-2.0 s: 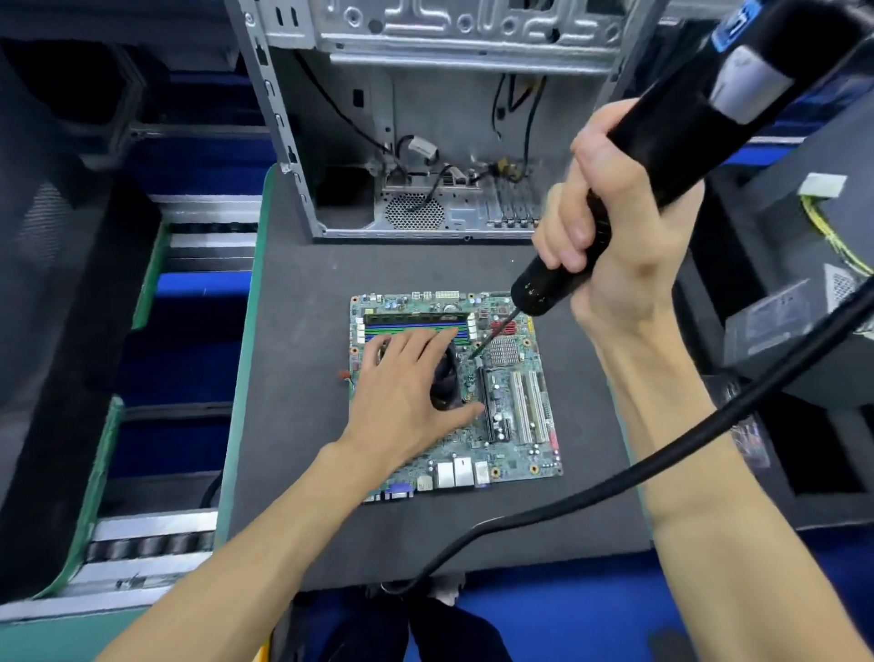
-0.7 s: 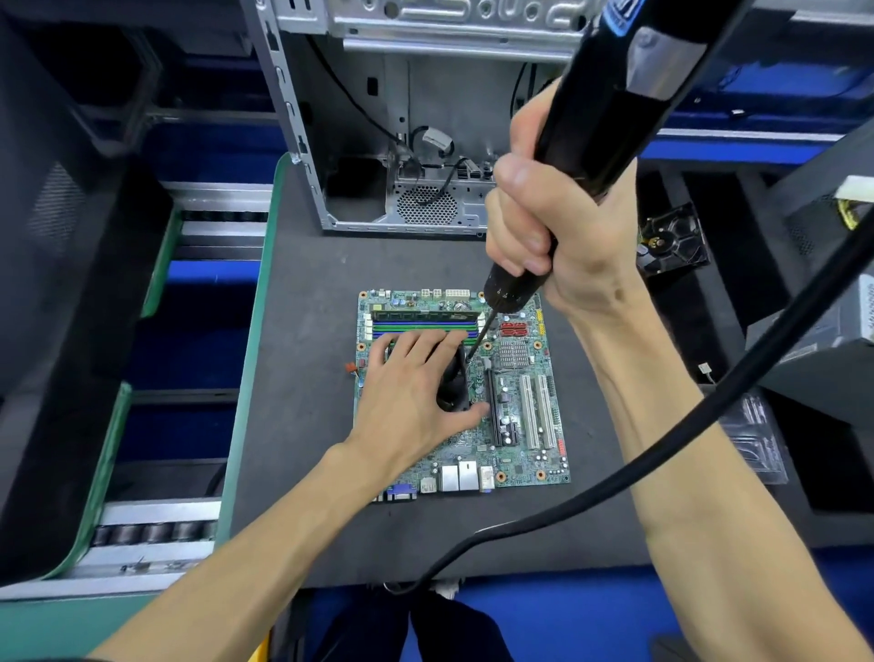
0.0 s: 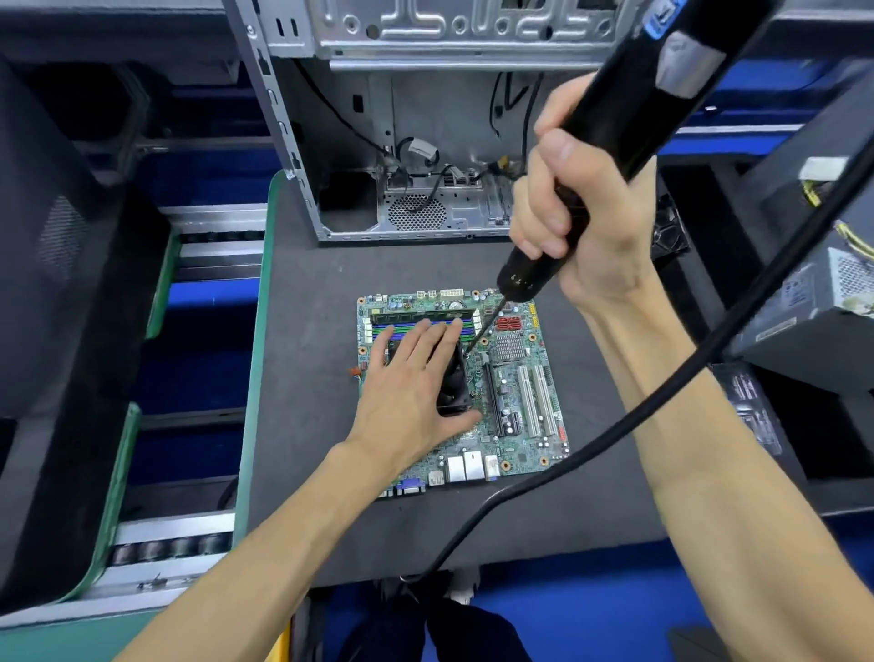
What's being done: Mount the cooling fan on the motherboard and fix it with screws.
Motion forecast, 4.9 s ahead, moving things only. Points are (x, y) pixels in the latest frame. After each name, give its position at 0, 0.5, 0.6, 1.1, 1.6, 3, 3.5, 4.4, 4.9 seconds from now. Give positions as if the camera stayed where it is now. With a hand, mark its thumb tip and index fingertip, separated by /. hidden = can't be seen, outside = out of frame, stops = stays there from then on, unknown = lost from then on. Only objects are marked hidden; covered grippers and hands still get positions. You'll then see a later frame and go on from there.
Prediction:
black electric screwdriver: (628, 116) (701, 185) (694, 188) (637, 182) (570, 175) (629, 201) (634, 222) (644, 236) outside
left hand: (484, 410)/(454, 320) (477, 404)/(450, 326) (475, 404)/(450, 327) (477, 404)/(451, 328) (473, 406)/(450, 332) (481, 414)/(451, 328) (478, 404)/(450, 331) (475, 408)/(458, 332) (462, 397)/(471, 351)
right hand: (525, 138)/(526, 134) (575, 195)/(579, 193) (569, 196)/(575, 191) (519, 204)/(525, 205) (451, 223)/(495, 228) (484, 245)/(541, 265) (494, 247)/(516, 284) (512, 226)/(522, 236) (754, 172)/(741, 185)

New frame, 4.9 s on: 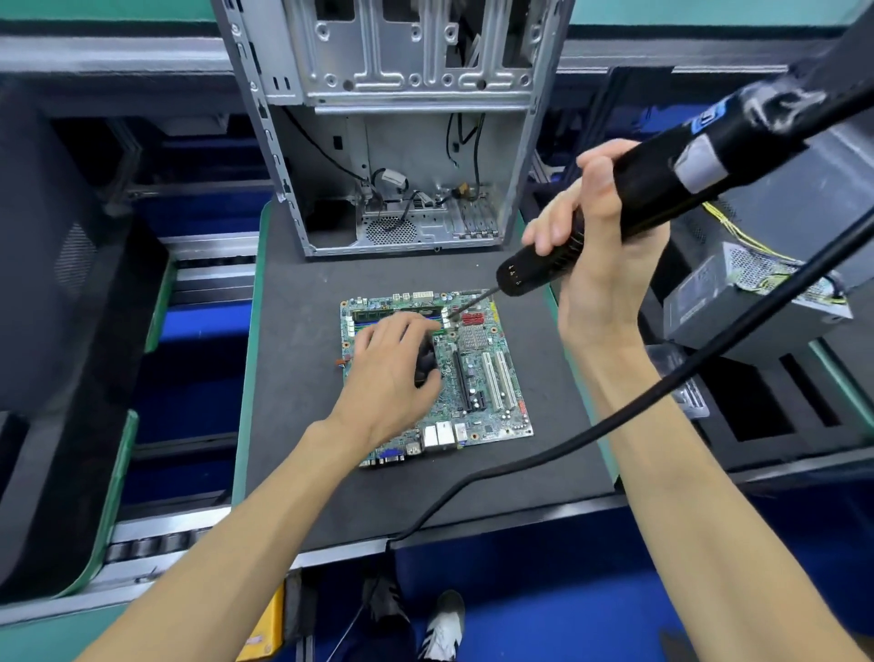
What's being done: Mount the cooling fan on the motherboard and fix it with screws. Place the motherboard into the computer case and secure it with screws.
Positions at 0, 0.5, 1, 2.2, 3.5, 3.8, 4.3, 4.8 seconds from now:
black electric screwdriver: (649, 184) (870, 307) outside (708, 425) hidden (753, 425) (753, 425) hidden
thin fan wire with orange plug: (340, 363) (340, 363) (340, 363) hidden hidden hidden (339, 362) (334, 346)
left hand: (430, 368)/(436, 330) (540, 364)/(568, 358) (667, 391)/(694, 392) (682, 386)/(702, 387) (519, 316)/(545, 305) (391, 317)/(409, 306) (338, 378)/(346, 354) (326, 350)/(332, 345)
right hand: (579, 158)/(575, 167) (791, 269)/(803, 278) outside (710, 429)/(714, 409) (618, 268)/(596, 275) (461, 300)/(449, 291) (365, 398)/(363, 313) (364, 400)/(367, 328)

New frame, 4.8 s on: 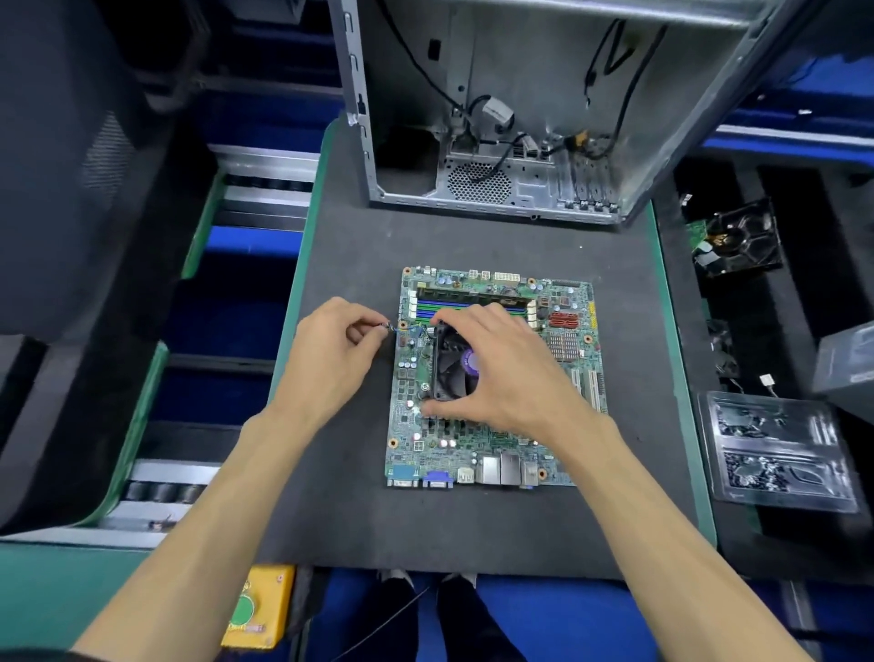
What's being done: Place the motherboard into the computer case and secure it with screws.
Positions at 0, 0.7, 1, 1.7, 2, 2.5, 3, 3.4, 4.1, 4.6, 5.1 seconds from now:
thin fan wire with orange plug: (389, 328) (410, 338) (401, 330) (400, 340) (404, 333) stops
left hand: (379, 330)/(387, 325) (398, 352)/(414, 347) (404, 347)/(408, 340) (397, 360)/(388, 349) (397, 340)/(401, 334) (394, 342)/(400, 336) (393, 341)/(400, 333) (394, 342)/(402, 335) (394, 341)/(378, 345) (399, 340)/(403, 337) (398, 339)/(387, 344)
right hand: (417, 410)/(434, 313) (429, 311)/(421, 314) (423, 308)/(415, 311) (433, 314)/(425, 318) (437, 311)/(431, 318) (439, 308)/(433, 315) (438, 308)/(431, 316) (439, 308)/(434, 316) (434, 306)/(427, 316) (440, 309)/(436, 317) (439, 311)/(434, 321)

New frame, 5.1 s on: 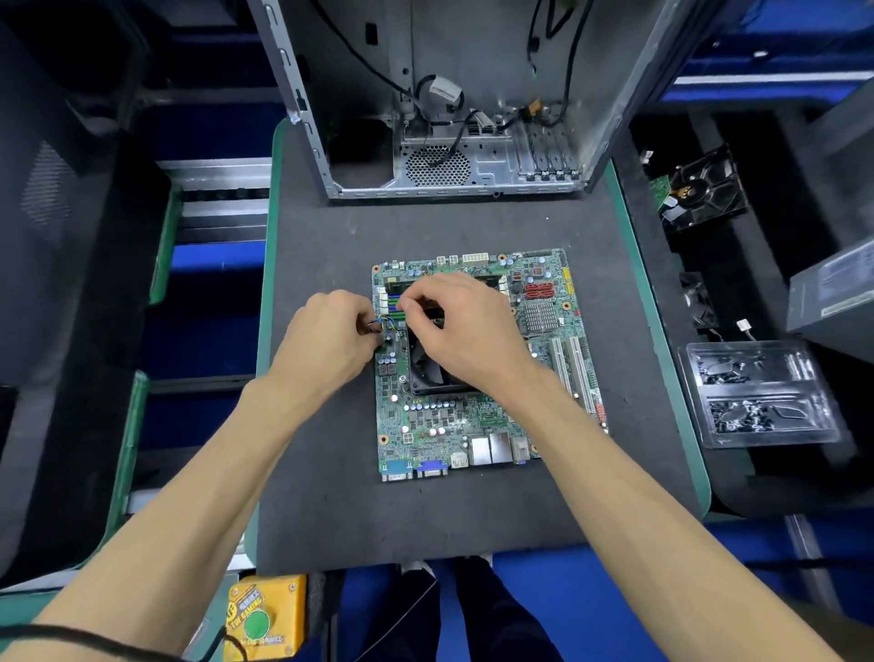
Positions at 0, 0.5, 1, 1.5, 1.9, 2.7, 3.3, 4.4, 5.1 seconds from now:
green motherboard with cooling fan: (485, 360) (485, 360) (473, 366) (480, 365) (505, 358) (689, 289) (676, 298) (708, 302) (708, 302)
open metal computer case: (471, 61) (471, 61) (471, 61) (471, 61) (471, 61) (471, 61) (471, 61) (471, 61) outside
left hand: (375, 335)/(363, 341) (370, 337)/(370, 329) (402, 344)/(400, 359) (413, 352)/(408, 361) (472, 361)/(433, 351) (704, 268)/(627, 279) (672, 278)/(618, 281) (382, 66)/(346, 82) (299, 66)/(291, 31)
right hand: (409, 301)/(406, 312) (429, 314)/(429, 303) (485, 336)/(548, 297) (480, 337)/(562, 289) (566, 275)/(604, 307) (786, 199)/(818, 257) (739, 226)/(794, 268) outside (629, 60)/(635, 46)

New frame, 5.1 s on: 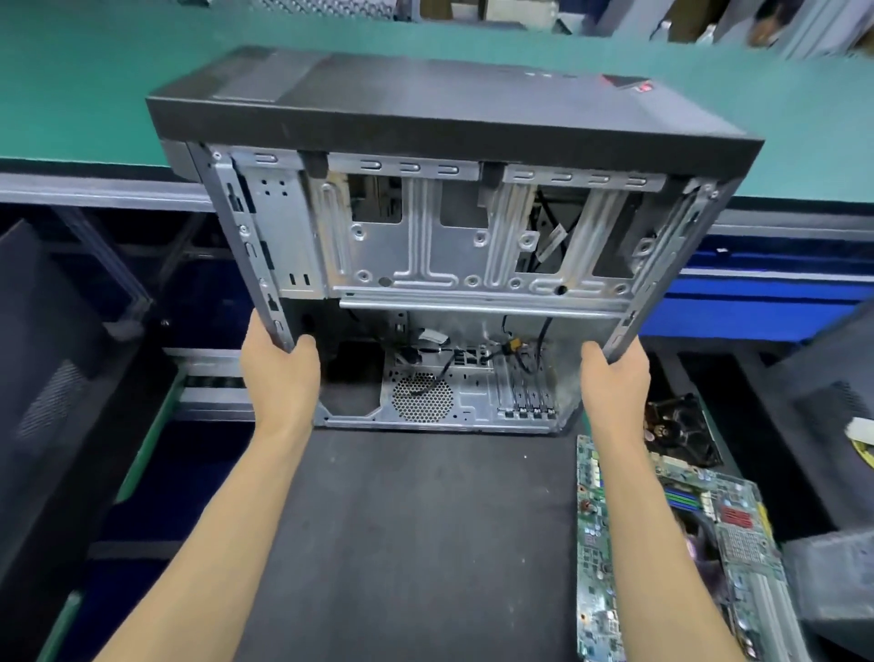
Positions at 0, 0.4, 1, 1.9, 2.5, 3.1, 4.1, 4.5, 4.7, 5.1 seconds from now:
open metal computer case: (444, 273) (446, 276) (409, 322) (389, 517) (383, 547) stops
black cable bundle with colored connectors: (529, 334) (529, 334) (529, 334) (529, 334) (529, 334) (529, 334) (406, 491) (392, 463) (396, 425) (429, 382)
left hand: (302, 339)/(299, 317) (289, 331)/(293, 340) (188, 327)/(198, 330) (167, 478)/(171, 483) (173, 507)/(180, 499) (249, 443)/(236, 417) (428, 499)/(424, 515) (413, 452)/(423, 495) (375, 423)/(389, 442) (348, 586)/(389, 595)
right hand: (592, 346)/(596, 337) (592, 347)/(593, 332) (606, 357)/(606, 373) (592, 473)/(598, 488) (575, 498)/(580, 504) (581, 436)/(591, 412) (476, 494)/(440, 475) (413, 475)/(397, 485) (409, 451)/(417, 481) (413, 423)/(423, 458)

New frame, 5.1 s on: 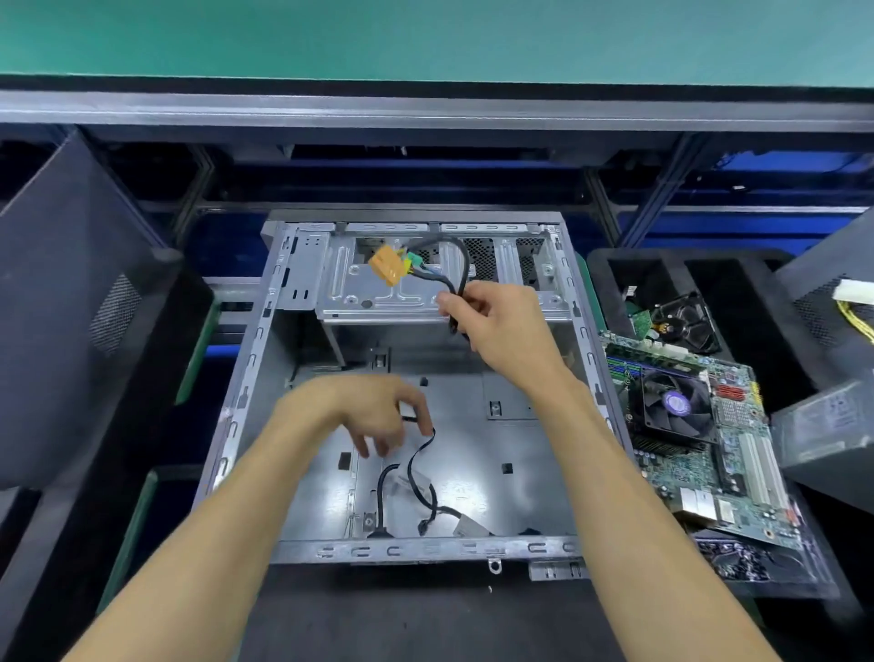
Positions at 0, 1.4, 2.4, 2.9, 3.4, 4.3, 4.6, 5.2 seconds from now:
black cable bundle with colored connectors: (451, 273) (465, 301) (472, 313) (444, 316) (457, 316) (430, 312) (424, 310) (451, 297)
left hand: (389, 433)/(424, 441) (402, 241)/(404, 225) (463, 306)/(468, 295) (455, 302)/(437, 295) (456, 313)/(446, 311) (436, 306)/(440, 319) (426, 304)/(435, 327) (427, 280)/(437, 279)
right hand: (440, 292)/(450, 323) (450, 292)/(471, 325) (471, 296)/(474, 315) (463, 280)/(455, 294) (481, 292)/(476, 252) (450, 316)/(457, 343) (420, 295)/(418, 293) (445, 279)/(450, 290)

